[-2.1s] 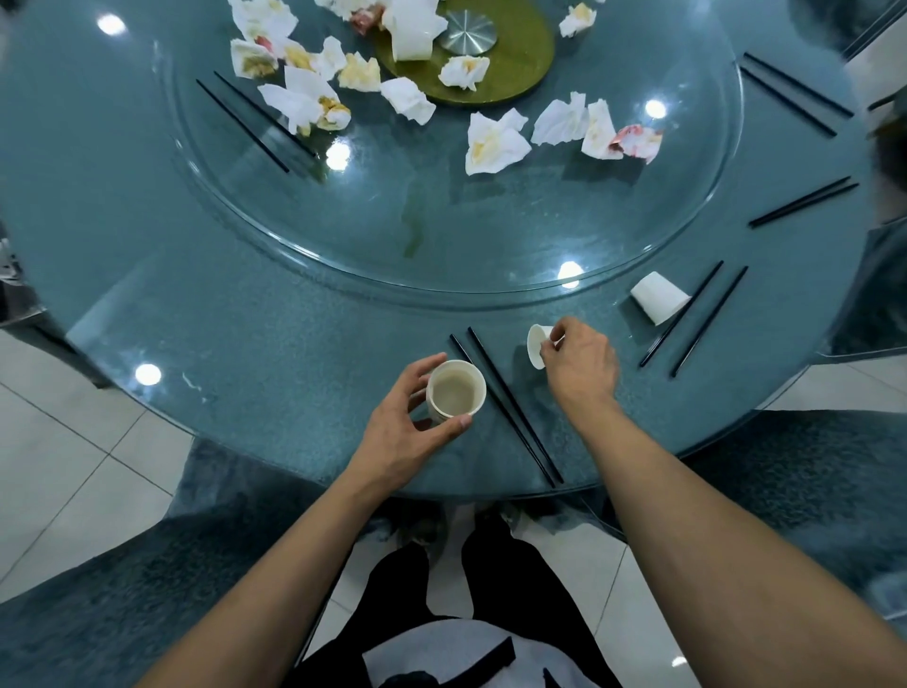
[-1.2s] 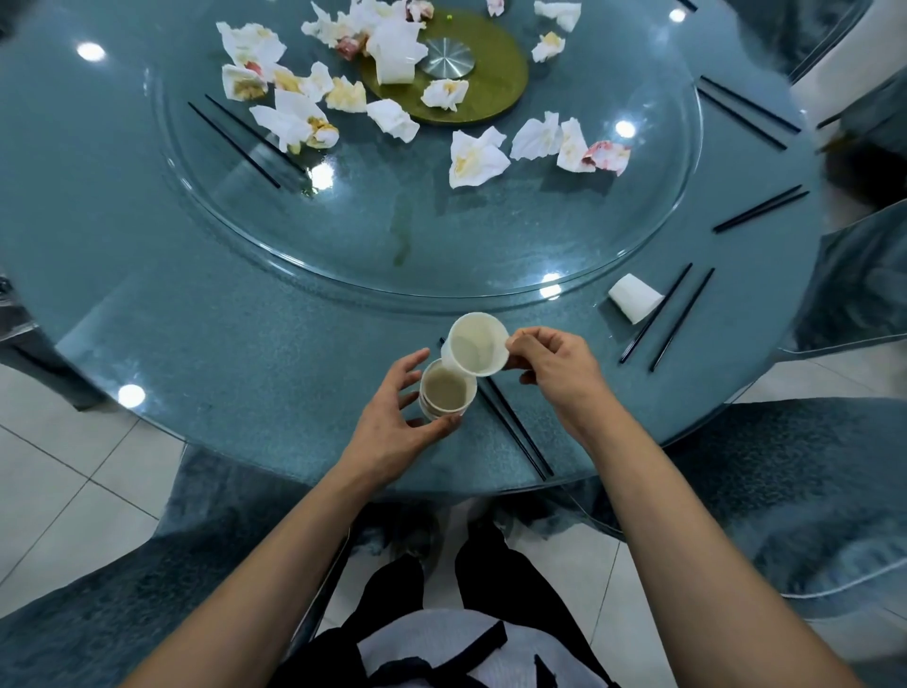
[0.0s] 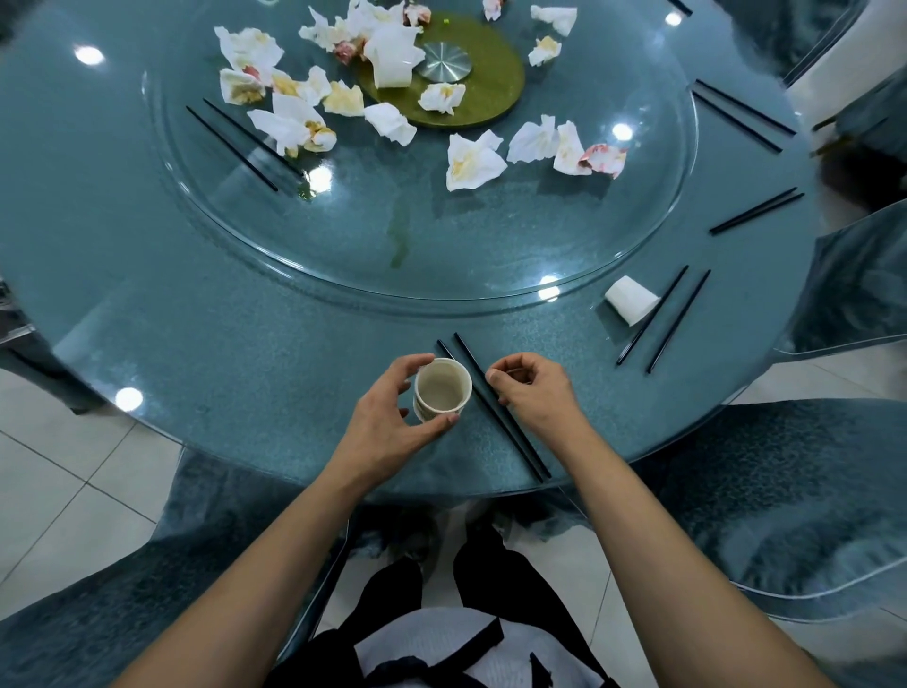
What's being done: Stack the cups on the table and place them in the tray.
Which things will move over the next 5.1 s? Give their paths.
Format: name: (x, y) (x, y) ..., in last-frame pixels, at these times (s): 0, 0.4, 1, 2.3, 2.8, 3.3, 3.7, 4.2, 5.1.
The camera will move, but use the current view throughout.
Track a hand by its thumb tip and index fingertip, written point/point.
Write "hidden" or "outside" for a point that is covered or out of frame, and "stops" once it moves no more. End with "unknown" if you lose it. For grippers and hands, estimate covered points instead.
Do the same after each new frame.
stack of white paper cups: (442, 389) (446, 390) (522, 354) (595, 328) (596, 329) (595, 329) (601, 334) (592, 335) (589, 333)
white paper cup: (631, 299) (631, 299) (631, 299) (627, 303) (622, 307) (629, 277) (599, 314) (580, 332) hidden
left hand: (455, 418)/(435, 358) (470, 418)/(444, 369) (542, 381)/(519, 336) (614, 352)/(591, 309) (614, 354)/(586, 307) (613, 352)/(578, 303) (624, 342)/(584, 287) (594, 339)/(579, 304) (607, 362)/(586, 315)
right hand: (487, 373)/(493, 374) (516, 367)/(519, 367) (601, 343)/(606, 342) (635, 322)/(653, 307) (645, 303)/(648, 303) (661, 267)/(660, 273) (624, 298)/(625, 306) (601, 319)/(607, 322) (666, 339)/(670, 340)

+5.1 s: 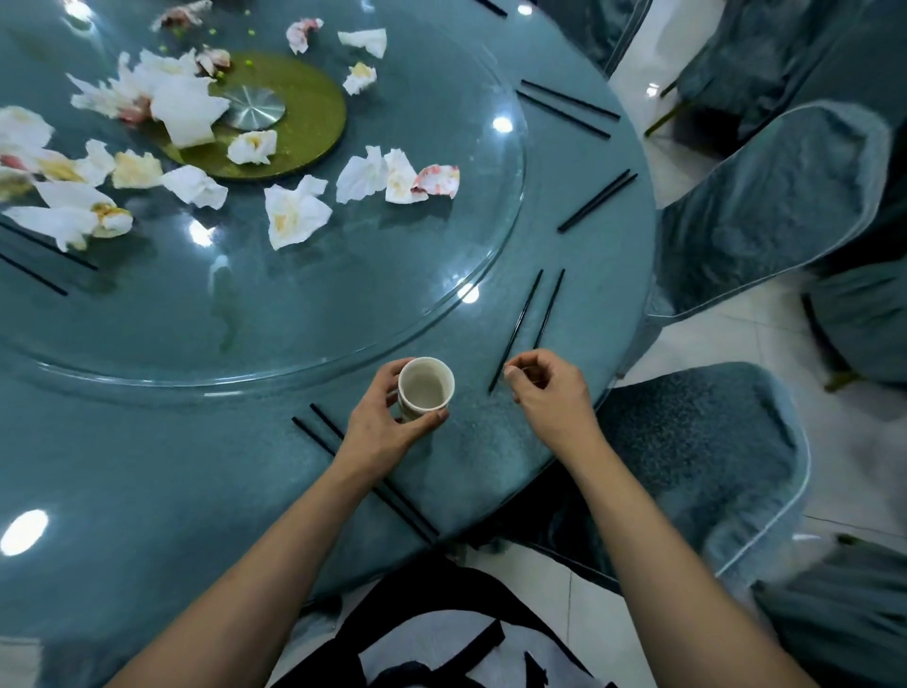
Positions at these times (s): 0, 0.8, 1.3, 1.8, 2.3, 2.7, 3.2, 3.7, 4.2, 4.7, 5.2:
stack of white paper cups: (425, 387) (393, 380) (393, 399) (327, 438) (174, 374) (146, 337) (162, 294) (165, 283) (162, 250) (164, 214) (146, 179)
left hand: (447, 415)/(420, 367) (419, 419)/(390, 357) (432, 434)/(386, 373) (366, 456)/(313, 414) (218, 391)/(167, 354) (188, 354)/(135, 320) (200, 309)/(155, 277) (200, 298)/(157, 267) (194, 262)/(154, 234) (196, 228)/(150, 196) (175, 190)/(135, 164)
right hand: (506, 371)/(506, 374) (486, 362)/(484, 368) (481, 368)/(480, 373) (415, 376)/(413, 380) (323, 343)/(318, 344) (321, 355)/(319, 318) (354, 359)/(344, 323) (366, 321)/(369, 313) (362, 306)/(367, 283) (383, 300)/(388, 278) (304, 223)/(308, 207)

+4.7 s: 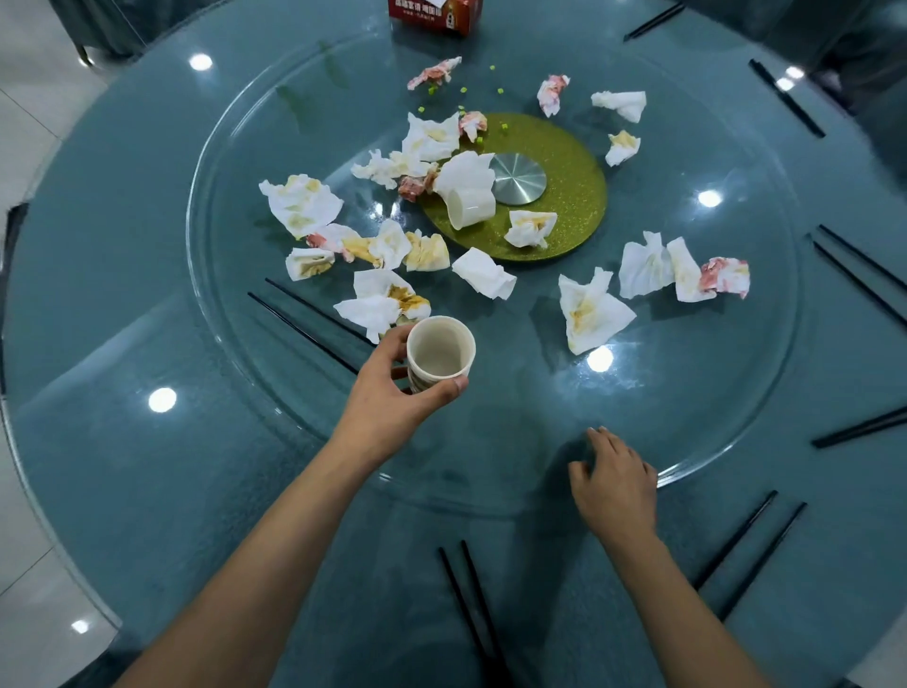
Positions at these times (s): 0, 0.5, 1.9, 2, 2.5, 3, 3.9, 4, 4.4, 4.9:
stack of white paper cups: (439, 353) (433, 300) (431, 258) (432, 259) (434, 262) (448, 275) (424, 373) (419, 391) (415, 452) (402, 568)
white paper cup: (471, 207) (471, 207) (466, 212) (468, 216) (469, 214) (479, 211) (444, 334) (434, 366) (411, 462) hidden
left hand: (464, 380)/(434, 328) (456, 323)/(429, 279) (452, 277)/(424, 241) (452, 278)/(424, 243) (454, 282)/(428, 247) (470, 295)/(442, 255) (460, 396)/(431, 344) (458, 411)/(429, 356) (447, 489)/(421, 421) (437, 627)/(377, 532)
right hand: (583, 464)/(594, 434) (538, 351)/(546, 331) (471, 231)/(477, 199) (473, 233)/(478, 201) (466, 236)/(481, 199) (467, 234)/(494, 202) (444, 367)/(465, 296) (436, 394)/(456, 317) (417, 491)/(438, 399) (466, 568)/(429, 541)

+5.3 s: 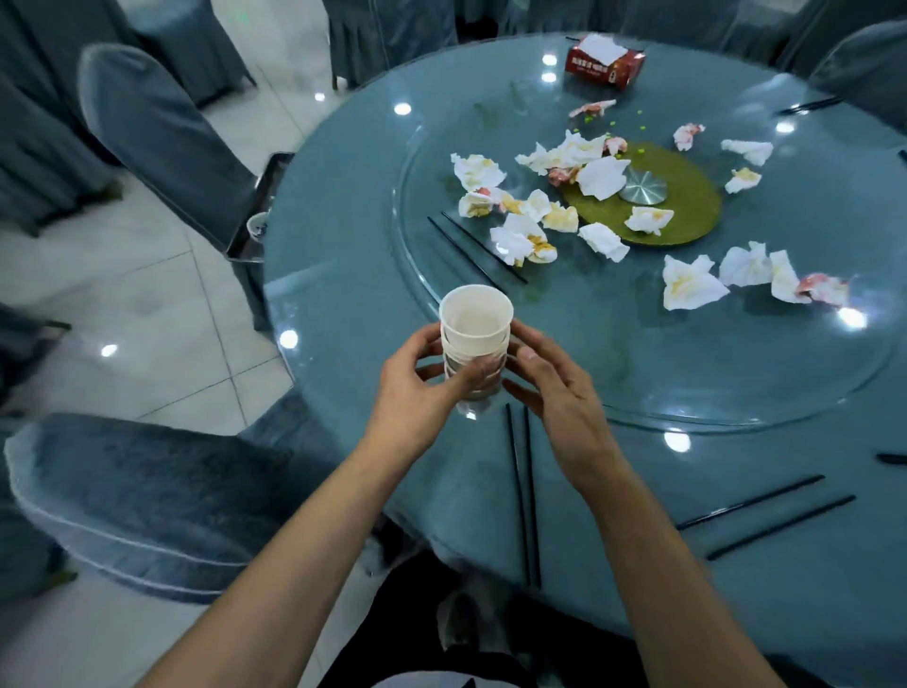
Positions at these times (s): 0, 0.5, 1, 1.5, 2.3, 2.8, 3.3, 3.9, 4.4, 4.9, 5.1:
stack of white paper cups: (475, 340) (271, 396) outside outside outside outside outside outside (64, 89) (177, 125) (208, 145)
left hand: (490, 369)/(456, 330) (293, 452)/(235, 392) outside outside outside outside outside outside (47, 73)/(72, 86) (159, 117)/(172, 123) (192, 139)/(205, 144)
right hand: (517, 357)/(500, 325) (330, 401)/(301, 361) outside outside outside outside outside outside (81, 81)/(93, 90) (193, 137)/(193, 132) (220, 153)/(223, 150)

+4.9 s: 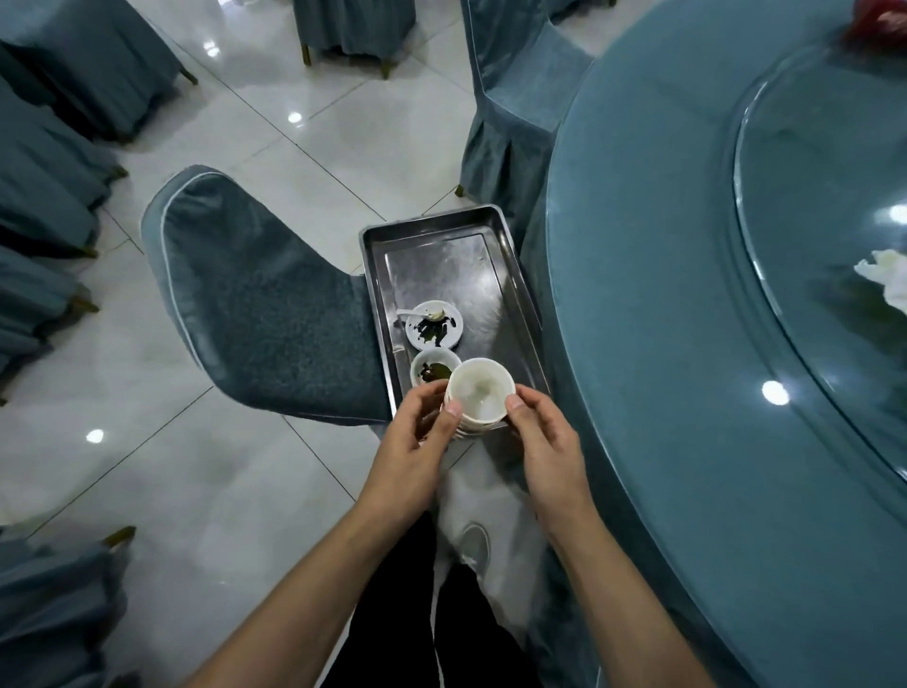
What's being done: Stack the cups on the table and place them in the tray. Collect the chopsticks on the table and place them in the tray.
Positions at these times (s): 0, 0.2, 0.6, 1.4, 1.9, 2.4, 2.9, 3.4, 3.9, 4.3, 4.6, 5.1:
stack of white paper cups: (480, 394) (486, 377) (485, 371) (490, 371) (493, 361) stops
round glass turntable with gold center: (836, 234) (836, 234) (836, 234) (836, 234) (836, 234) (836, 234) (836, 234) (836, 234) (836, 234) (836, 234) (836, 234) outside
left hand: (459, 400)/(459, 385) (468, 383)/(467, 369) (471, 379)/(468, 363) (483, 381)/(479, 360) (484, 370)/(477, 344) (492, 341)/(495, 309) (563, 321)/(580, 286) (660, 340)/(685, 310) (809, 379)/(837, 355) (894, 401)/outside outside outside
right hand: (505, 401)/(501, 391) (509, 383)/(505, 372) (502, 374)/(498, 363) (506, 374)/(502, 365) (505, 365)/(507, 352) (523, 340)/(525, 322) (632, 332)/(639, 313) (757, 389)/(764, 370) outside outside outside outside

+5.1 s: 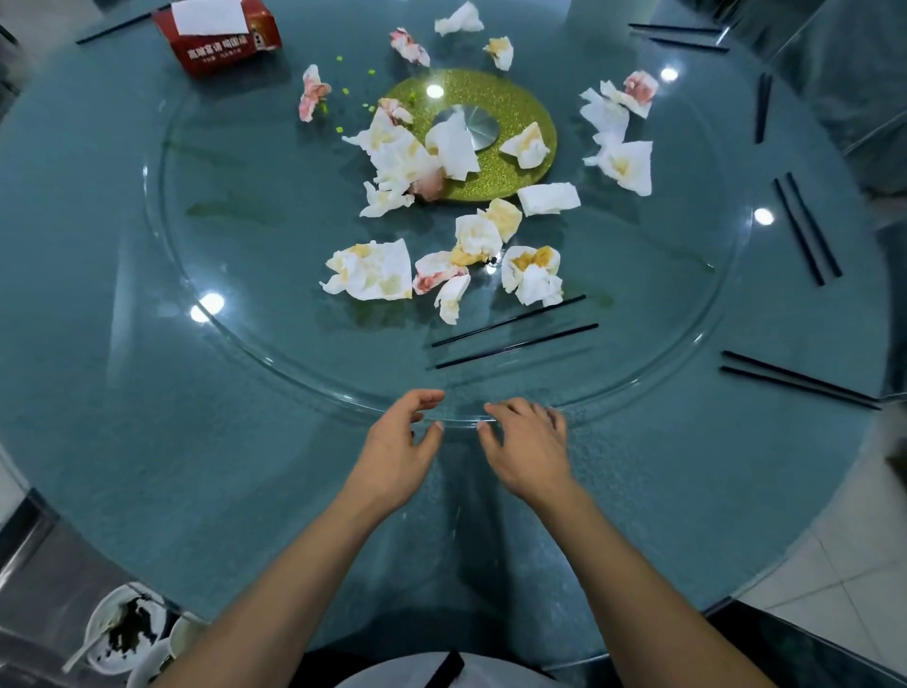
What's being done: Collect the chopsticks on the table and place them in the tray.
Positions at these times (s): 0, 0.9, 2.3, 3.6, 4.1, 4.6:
pair of black chopsticks: (513, 333) (457, 338) (404, 380) (523, 600) outside outside
left hand: (439, 420)/(442, 394) (411, 426)/(402, 390) (411, 407)/(425, 394) (548, 623)/(569, 622) outside outside
right hand: (484, 418)/(486, 402) (494, 345)/(495, 314) (448, 429)/(454, 427) outside outside outside

